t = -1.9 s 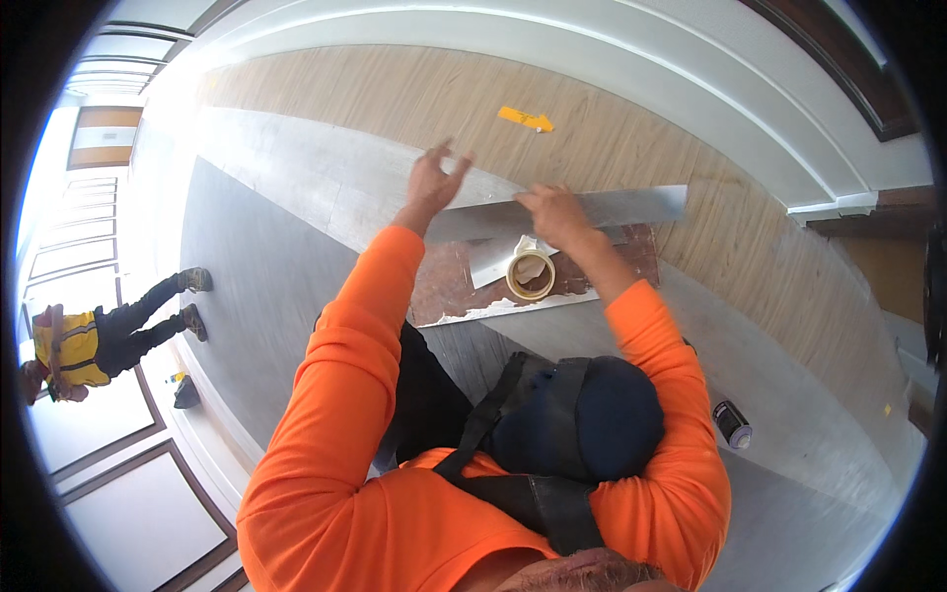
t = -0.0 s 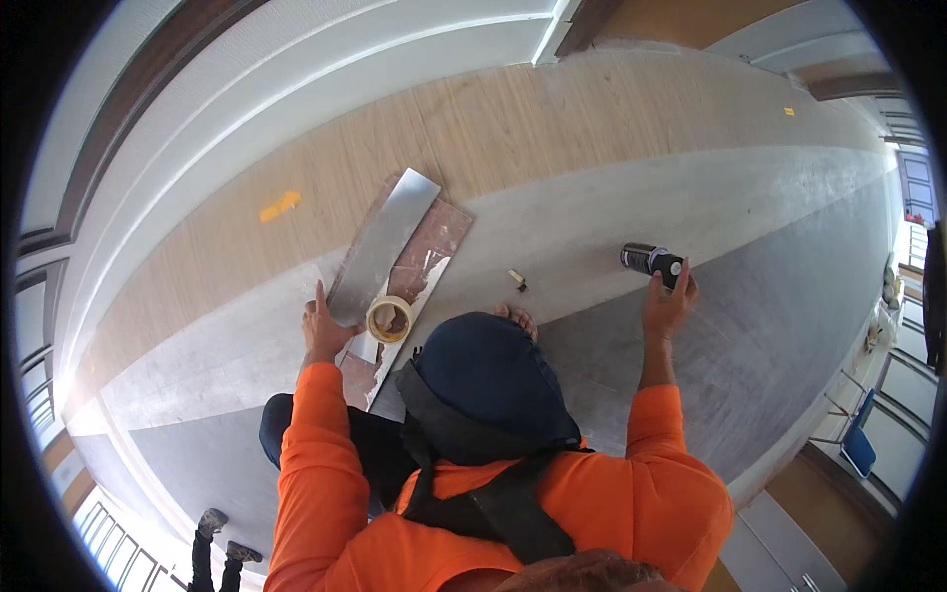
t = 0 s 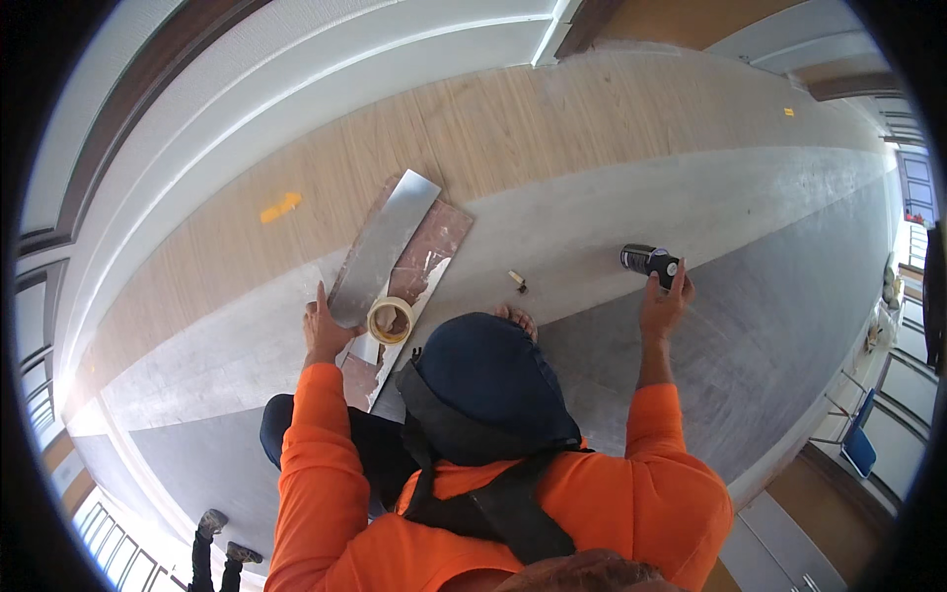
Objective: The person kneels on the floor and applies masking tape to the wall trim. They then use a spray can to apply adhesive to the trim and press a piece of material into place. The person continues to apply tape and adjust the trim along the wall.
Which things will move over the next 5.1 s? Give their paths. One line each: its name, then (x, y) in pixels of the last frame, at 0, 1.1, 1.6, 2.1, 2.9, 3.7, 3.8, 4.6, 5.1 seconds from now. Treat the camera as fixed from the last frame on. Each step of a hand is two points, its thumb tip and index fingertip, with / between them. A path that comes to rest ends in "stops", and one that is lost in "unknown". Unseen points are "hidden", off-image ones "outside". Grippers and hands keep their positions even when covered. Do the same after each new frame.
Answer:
long metal strip: (382, 246) (390, 249) (386, 250) (392, 245) (382, 222) (379, 225) (386, 230) (402, 195) (402, 208)
reddish-brown board: (413, 281) (409, 285) (406, 282) (407, 282) (392, 274) (402, 279) (402, 277) (412, 233) (411, 250)
masking tape roll: (391, 320) (391, 320) (393, 323) (388, 320) (369, 311) (364, 321) (367, 317) (373, 270) (378, 285)
black spray can: (653, 263) (628, 274) (628, 274) (628, 274) (634, 277) (652, 445) (642, 454) (529, 482) (579, 461)
short metal sheet: (363, 346) (363, 346) (362, 349) (358, 342) (340, 328) (328, 350) (330, 348) (334, 293) (343, 315)
crumpled white rag: (386, 318) (386, 318) (389, 322) (384, 318) (367, 310) (363, 316) (365, 315) (370, 269) (375, 284)
left hand: (361, 331)/(315, 281) (373, 332)/(337, 287) (355, 285)/(338, 299) (353, 274)/(339, 300) (335, 248)/(313, 270) (334, 242)/(307, 268) (341, 239)/(317, 265) (356, 209)/(344, 207) (360, 231)/(348, 243)
right hand: (658, 275)/(686, 258) (463, 334)/(465, 334) (457, 347)/(453, 345) (549, 318)/(572, 309) (611, 257)/(633, 258) (597, 419)/(613, 415) (596, 420)/(613, 415) (533, 424)/(554, 426) (581, 412)/(617, 416)

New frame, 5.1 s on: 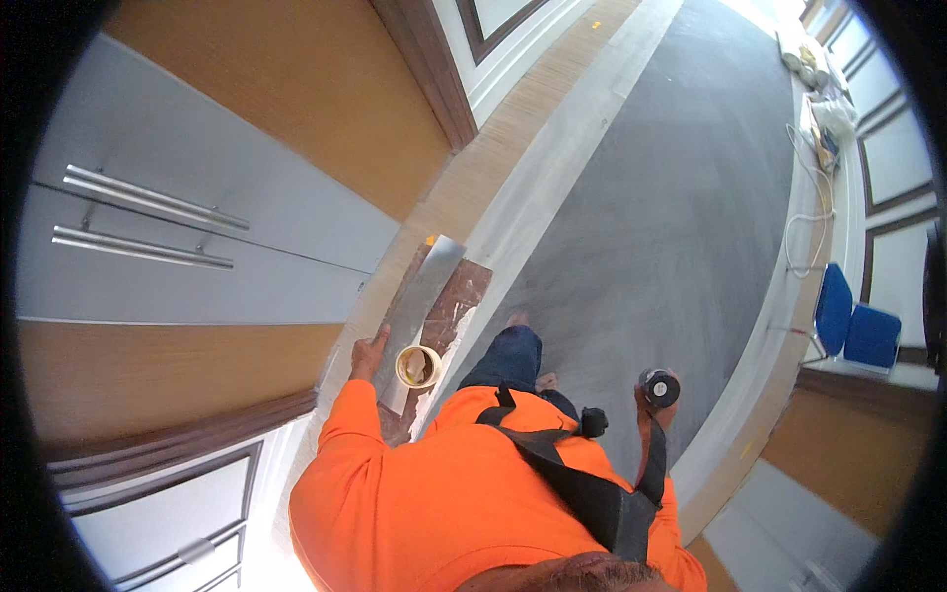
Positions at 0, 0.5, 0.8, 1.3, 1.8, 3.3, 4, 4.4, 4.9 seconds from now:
long metal strip: (416, 303) (404, 306) (399, 325) (381, 351) (363, 352) (453, 418) (457, 442) (456, 468) (425, 290)
reddish-brown board: (435, 334) (428, 332) (425, 344) (404, 350) (384, 338) (489, 380) (484, 395) stops
masking tape roll: (419, 366) (420, 368) (429, 378) (433, 386) (425, 372) (454, 382) (441, 411) stops
black spray can: (658, 388) (646, 347) (631, 280) (515, 113) (419, 95) (556, 135) (606, 156) (613, 173) (613, 173)
short metal sheet: (397, 392) (404, 400) (418, 410) (420, 424) (401, 413) (467, 410) (443, 435) stops
crumpled white rag: (416, 364) (416, 367) (426, 378) (430, 388) (422, 377) (456, 388) (445, 417) stops
left hand: (387, 329)/(377, 351) (384, 336)/(382, 361) (386, 356)/(394, 380) (384, 393)/(409, 415) (372, 401)/(406, 424) (445, 435)/(484, 445) (496, 415)/(469, 468) (486, 445)/(459, 497) (434, 248)/(425, 313)
right hand: (638, 388)/(668, 372) (633, 342)/(662, 322) (622, 292)/(640, 257) (532, 149)/(524, 107) (465, 134)/(426, 105) (580, 165)/(567, 143) (639, 189)/(598, 149) (653, 150)/(624, 130) (505, 116)/(484, 112)

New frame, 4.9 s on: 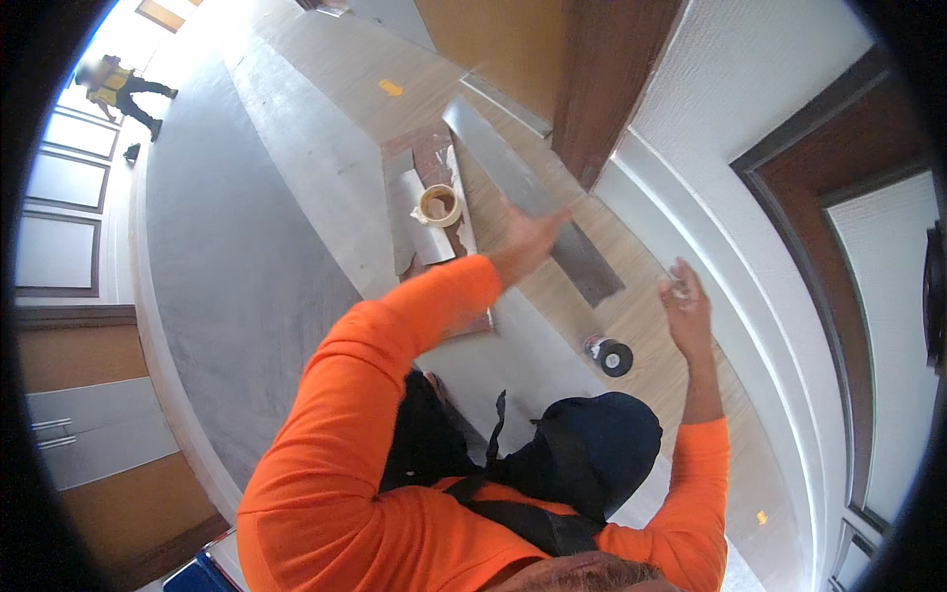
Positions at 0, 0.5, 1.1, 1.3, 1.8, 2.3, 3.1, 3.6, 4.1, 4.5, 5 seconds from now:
long metal strip: (533, 201) (603, 266) (620, 264) (633, 274) (647, 283) (651, 285) (644, 283) (643, 305) stops
masking tape roll: (438, 206) (438, 206) (438, 206) (438, 206) (438, 206) (438, 206) (438, 206) (429, 207) (436, 194) (483, 191) (555, 262)
black spray can: (608, 355) (608, 355) (608, 355) (608, 355) (608, 355) (608, 355) (608, 355) (608, 355) (604, 367) (602, 338) (564, 335)
crumpled white rag: (434, 209) (434, 209) (434, 209) (434, 209) (434, 209) (434, 209) (434, 209) (435, 207) (437, 205) (439, 204) (454, 201)
left hand: (566, 212)/(516, 198) (617, 271)/(569, 258) (601, 266)/(579, 239) (608, 274)/(588, 236) (604, 282)/(592, 242) (609, 285)/(596, 245) (600, 303)/(606, 261) (479, 253)/(478, 219) (445, 223)/(440, 202) (485, 215)/(483, 204) (554, 272)/(545, 266)
right hand: (664, 289)/(678, 269) (670, 333)/(668, 333) (681, 325)/(680, 329) (691, 337)/(691, 339) (704, 357)/(705, 358) (701, 356)/(705, 362) (677, 354)/(694, 346) (654, 358)/(665, 340) (601, 373)/(632, 350) (592, 348)/(616, 327) (551, 348)/(575, 324)

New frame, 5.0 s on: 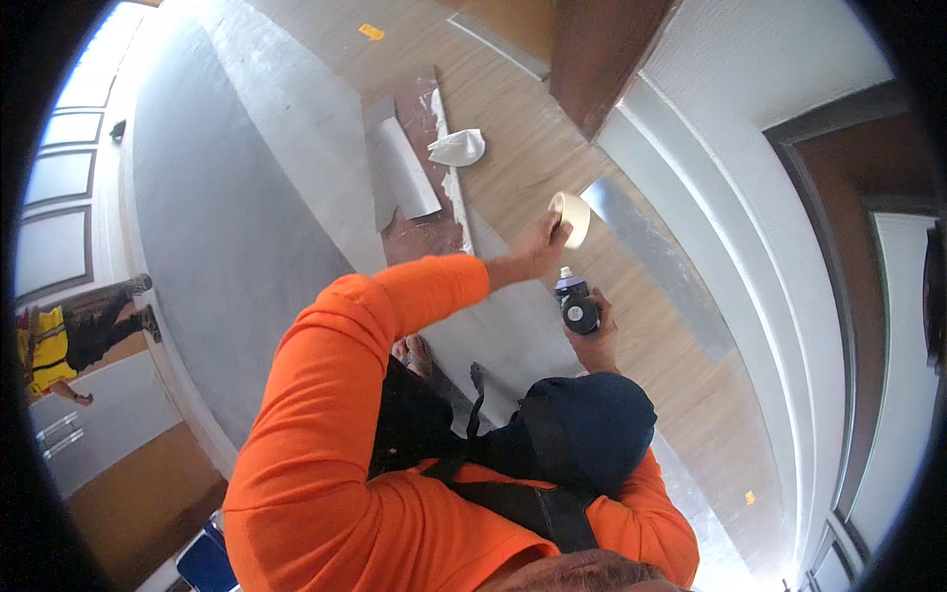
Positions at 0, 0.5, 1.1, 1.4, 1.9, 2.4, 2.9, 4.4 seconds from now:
masking tape roll: (570, 219) (508, 199) (508, 199) (508, 199) (508, 199) (508, 199) (539, 181) (565, 208)
black spray can: (577, 305) (607, 285) (663, 310) (652, 291) (649, 289) (647, 290) (699, 370) (703, 372)
left hand: (569, 231)/(561, 228) (574, 293)/(585, 256) (633, 317)/(653, 275) (631, 315)/(652, 263) (634, 307)/(651, 261) (602, 268)/(617, 232) (531, 212)/(526, 198) (564, 242)/(568, 206)
right hand: (564, 322)/(593, 295) (582, 296)/(621, 276) (644, 322)/(680, 297) (629, 311)/(672, 280) (634, 301)/(656, 266) (642, 298)/(670, 276) (694, 367)/(734, 372) (607, 202)/(610, 201)

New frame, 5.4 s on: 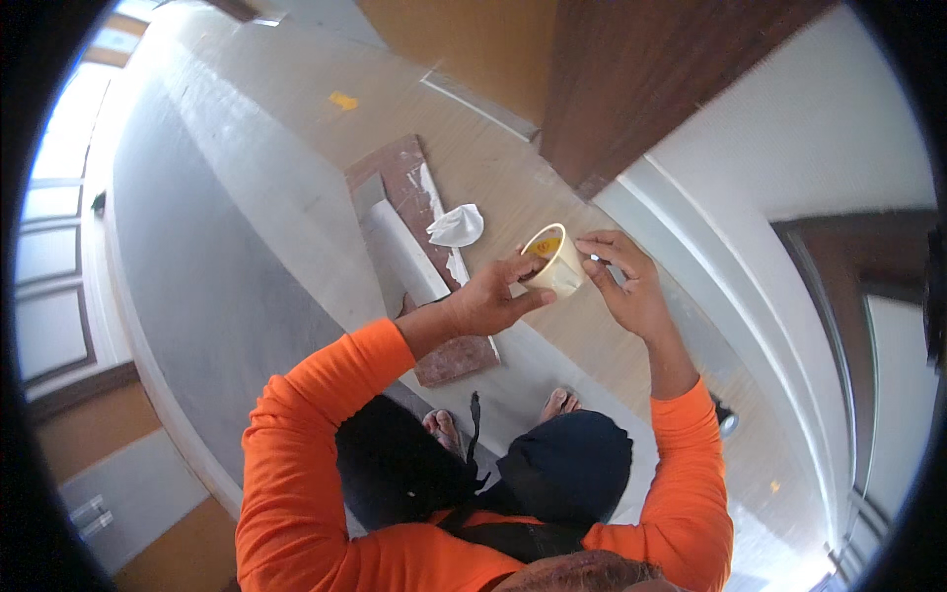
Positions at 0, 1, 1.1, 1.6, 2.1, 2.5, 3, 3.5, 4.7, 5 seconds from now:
masking tape roll: (552, 262) (560, 264) (578, 264) (547, 279) (568, 307) (539, 297) (537, 324) (528, 349) (499, 292) (505, 272)
piece of masking tape: hidden hidden hidden hidden hidden (571, 292) (571, 312) (579, 325) (571, 343) (591, 317)
left hand: (551, 300)/(550, 277) (569, 297)/(564, 261) (587, 286)/(578, 260) (558, 293)/(547, 272) (573, 328)/(570, 295) (558, 307)/(549, 270) (549, 323)/(545, 297) (550, 340)/(545, 321) (513, 281)/(508, 274) (523, 288)/(529, 250)
right hand: (586, 264)/(580, 242) (601, 280)/(603, 276) (616, 278)/(616, 280) (579, 265)/(585, 240) (587, 283)/(587, 274) (594, 294)/(590, 284) (595, 310)/(596, 302) (616, 310)/(613, 299) (562, 345)/(562, 333) (592, 309)/(589, 284)

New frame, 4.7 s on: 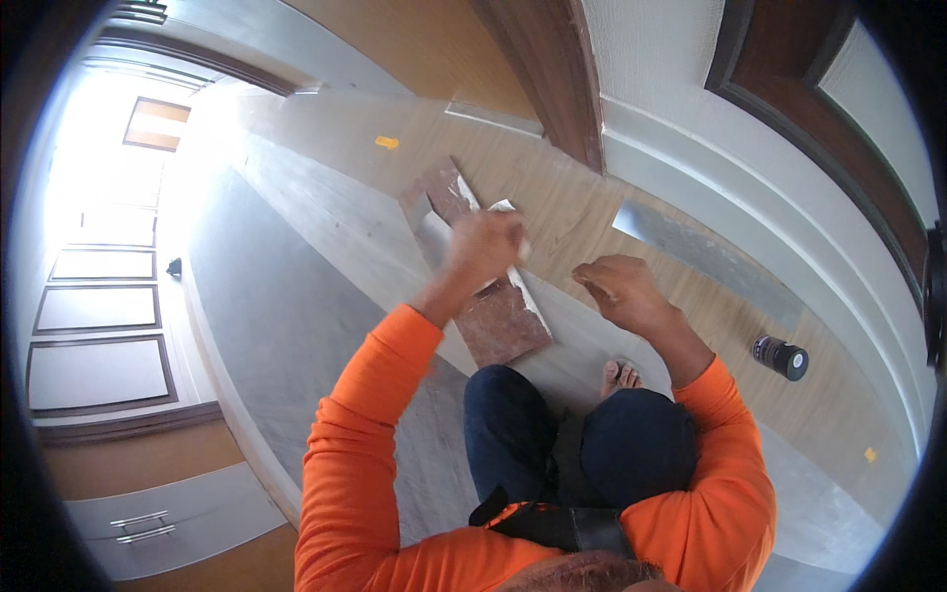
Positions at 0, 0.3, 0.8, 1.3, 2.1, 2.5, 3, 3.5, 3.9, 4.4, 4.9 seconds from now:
masking tape roll: (512, 241) (533, 242) (556, 282) stops
piece of masking tape: (592, 281) (614, 260) (607, 237) (568, 212) (577, 158) (564, 178) (568, 171) (570, 146) (579, 145) (576, 139) (578, 132)
left hand: (525, 233)/(523, 230) (556, 257)/(553, 221) (572, 246)/(557, 223) (572, 206)/(553, 171) (570, 135)/(561, 121) (570, 161)/(546, 90) (560, 179)/(547, 122) (550, 138)/(546, 125) (567, 125)/(563, 111) (577, 118)/(573, 113) (580, 113)/(577, 100)
right hand: (583, 283)/(581, 273) (610, 250)/(606, 231) (609, 248)/(608, 217) (574, 234)/(580, 181) (589, 173)/(583, 176) (585, 183)/(596, 163) (590, 169)/(588, 167) (593, 159)/(582, 160) (594, 150)/(581, 154) (581, 147)/(577, 149) (583, 137)/(578, 140)

